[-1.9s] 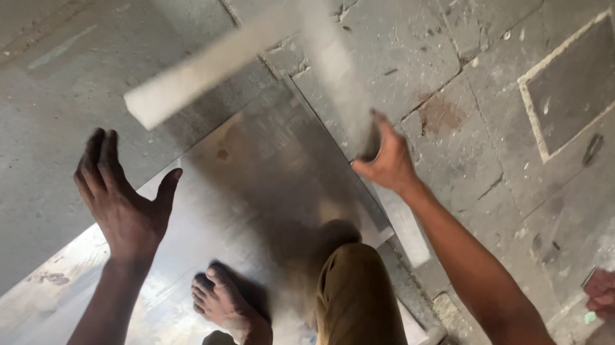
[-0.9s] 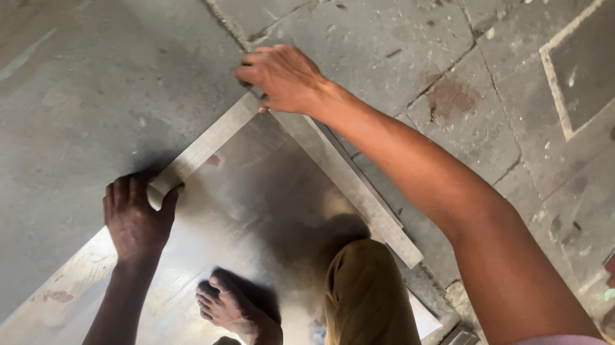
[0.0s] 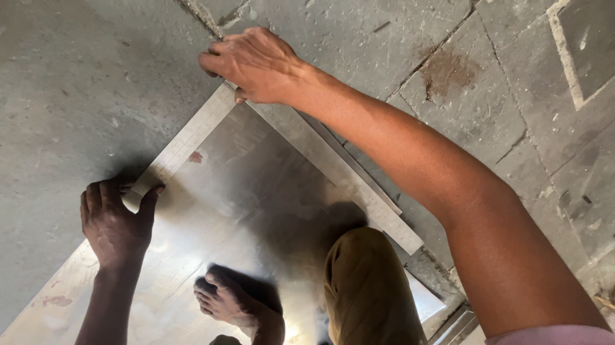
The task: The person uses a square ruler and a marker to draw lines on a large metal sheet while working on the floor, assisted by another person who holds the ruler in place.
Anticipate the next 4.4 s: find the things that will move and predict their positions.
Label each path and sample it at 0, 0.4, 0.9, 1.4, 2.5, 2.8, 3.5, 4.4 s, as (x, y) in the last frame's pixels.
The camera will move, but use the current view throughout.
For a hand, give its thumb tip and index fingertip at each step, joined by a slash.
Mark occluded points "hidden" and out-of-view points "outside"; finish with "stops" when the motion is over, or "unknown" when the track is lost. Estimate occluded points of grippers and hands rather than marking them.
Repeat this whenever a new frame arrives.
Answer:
L-shaped steel square ruler: (304, 140) (304, 141) (308, 139) (316, 149) (307, 167) (379, 111) (182, 194) (183, 170)
small dark marker with a pale tip: hidden hidden (263, 41) hidden hidden hidden hidden (253, 144)
left hand: (162, 187)/(126, 190) (161, 188)/(123, 192) (198, 167)/(147, 145) (300, 142)/(250, 89) (131, 203)/(107, 195) (227, 256)/(203, 227) (104, 310)/(75, 310) (104, 282)/(78, 262)
right hand: (237, 101)/(217, 64) (239, 96)/(219, 66) (268, 50)/(246, 22) (268, 73)/(255, 52) (224, 126)/(203, 100) outside (216, 79)/(226, 52) (256, 144)/(244, 117)

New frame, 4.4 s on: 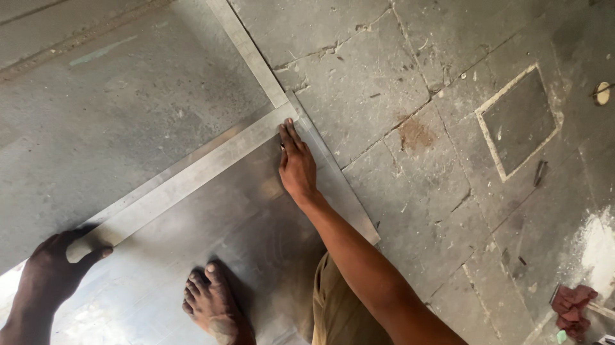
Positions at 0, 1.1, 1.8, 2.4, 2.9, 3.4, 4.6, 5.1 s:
L-shaped steel square ruler: (221, 158) (209, 166) (205, 170) (203, 173) (205, 169) (201, 171) (206, 201) (239, 195)
small dark marker with a pale tip: (283, 147) (204, 193) (120, 250) (114, 252) (110, 254) (106, 257) hidden hidden
left hand: (109, 251)/(90, 227) (84, 271)/(52, 251) (83, 271)/(60, 254) (82, 270)/(61, 252) (83, 264)/(61, 245) (81, 270)/(58, 251) (83, 307)/(63, 290) (119, 299)/(99, 278)
right hand: (284, 148)/(282, 125) (210, 194)/(195, 177) (126, 254)/(116, 246) (119, 254)/(112, 249) (151, 264)/(151, 262) (109, 260)/(103, 254) (255, 181)/(260, 166) (288, 174)/(291, 170)

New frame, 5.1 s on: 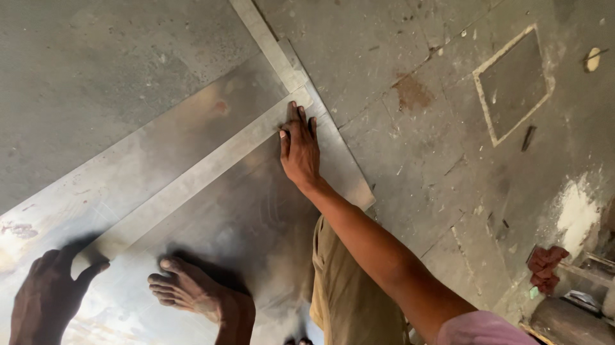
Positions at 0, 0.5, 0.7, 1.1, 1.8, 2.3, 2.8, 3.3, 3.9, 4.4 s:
L-shaped steel square ruler: (231, 153) (231, 151) (235, 145) (214, 160) (208, 165) (204, 165) (86, 263) (53, 313) (55, 310) (57, 305)
small dark marker with a pale tip: hidden hidden (176, 215) (132, 242) (137, 251) (143, 246) (149, 242) (155, 238) (121, 188) hidden
left hand: (105, 262)/(81, 241) (91, 257)/(87, 237) (96, 256)/(81, 235) (99, 256)/(74, 239) (101, 259)/(75, 240) (96, 254)/(73, 238) outside (38, 323)/(22, 330) (40, 317)/(17, 328) (41, 312)/(19, 330)
right hand: (283, 130)/(285, 127) (274, 136)/(276, 132) (183, 218)/(177, 214) (136, 247)/(128, 241) (137, 256)/(131, 249) (147, 253)/(143, 252) (154, 264)/(150, 250) (165, 243)/(152, 232) (134, 203)/(130, 181) (133, 234)/(106, 215)

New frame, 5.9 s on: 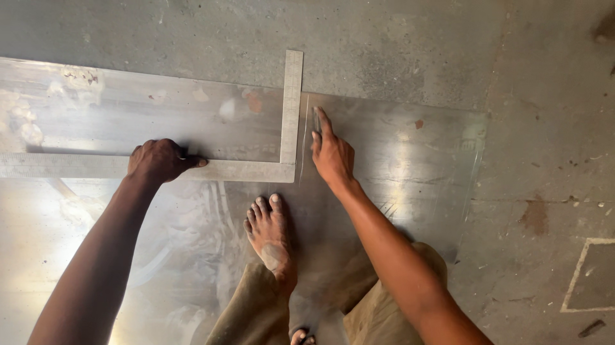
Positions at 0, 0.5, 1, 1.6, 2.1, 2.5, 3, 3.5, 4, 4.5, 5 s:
L-shaped steel square ruler: (209, 170) (211, 168) (211, 169) (211, 170) (212, 166) (212, 172) (196, 165) (302, 201) (320, 176) stops
small dark marker with a pale tip: (316, 120) (305, 105) hidden hidden (298, 22) (291, 18) (287, 20) (299, 20) (385, 65) (354, 99) (347, 101)
left hand: (205, 165)/(180, 163) (206, 164)/(178, 166) (206, 164)/(178, 168) (205, 162)/(180, 166) (190, 180)/(178, 189) (194, 179)/(179, 186) (182, 168)/(170, 182) (313, 213)/(291, 222) (328, 187)/(306, 191) stops
right hand: (314, 135)/(321, 107) (305, 117)/(309, 91) (302, 197)/(303, 173) (300, 205)/(301, 181) (301, 17)/(303, 13) (285, 23)/(293, 18) (285, 28)/(292, 20) (301, 28)/(300, 17) (386, 69)/(372, 66) (356, 102)/(351, 99) (349, 99)/(349, 94)

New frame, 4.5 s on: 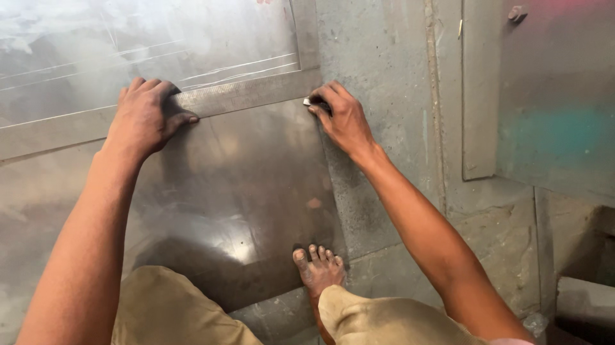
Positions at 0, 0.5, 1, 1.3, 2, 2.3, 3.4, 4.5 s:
L-shaped steel square ruler: (211, 101) (210, 104) (208, 102) (209, 100) (205, 101) (207, 103) (201, 118) (183, 117)
small dark marker with a pale tip: (313, 102) (307, 101) (313, 103) (311, 101) (311, 102) (307, 102) (276, 132) (254, 112)
left hand: (195, 119)/(176, 91) (196, 121)/(178, 94) (194, 119)/(177, 92) (195, 119)/(177, 91) (195, 120)/(177, 92) (195, 122)/(178, 96) (108, 152)/(77, 124) (112, 145)/(82, 118)
right hand: (311, 107)/(313, 97) (311, 103)/(316, 100) (310, 109)/(311, 100) (309, 104)/(310, 97) (308, 108)/(309, 99) (310, 106)/(314, 103) (274, 135)/(272, 125) (256, 117)/(252, 106)

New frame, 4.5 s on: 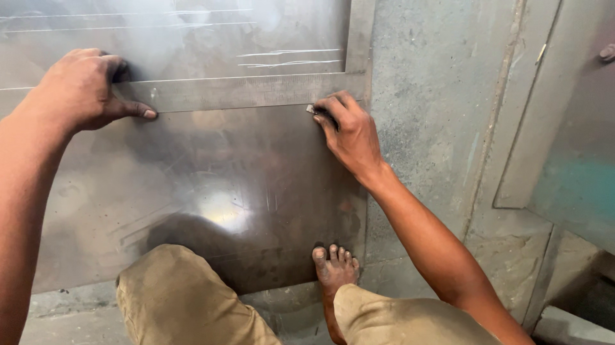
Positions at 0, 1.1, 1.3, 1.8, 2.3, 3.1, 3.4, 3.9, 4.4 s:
L-shaped steel square ruler: (226, 94) (229, 96) (227, 92) (226, 92) (232, 93) (276, 241) (280, 239) (285, 234) (284, 236)
small dark marker with a pale tip: (317, 111) (321, 109) (326, 150) (314, 105) (332, 173) (435, 303) (396, 269) (375, 266) (370, 266)
left hand: (149, 115)/(119, 78) (149, 117)/(120, 77) (148, 115)/(122, 74) (150, 115)/(122, 76) (152, 117)/(120, 74) (215, 267)/(200, 240) (217, 267)/(206, 236) (220, 265)/(203, 240) (220, 267)/(203, 242)
right hand: (318, 117)/(318, 105) (330, 113)/(330, 110) (334, 150)/(331, 147) (315, 110)/(318, 104) (330, 177)/(329, 169) (426, 303)/(432, 296) (393, 272)/(396, 265) (374, 269)/(377, 262) (368, 268)/(370, 264)

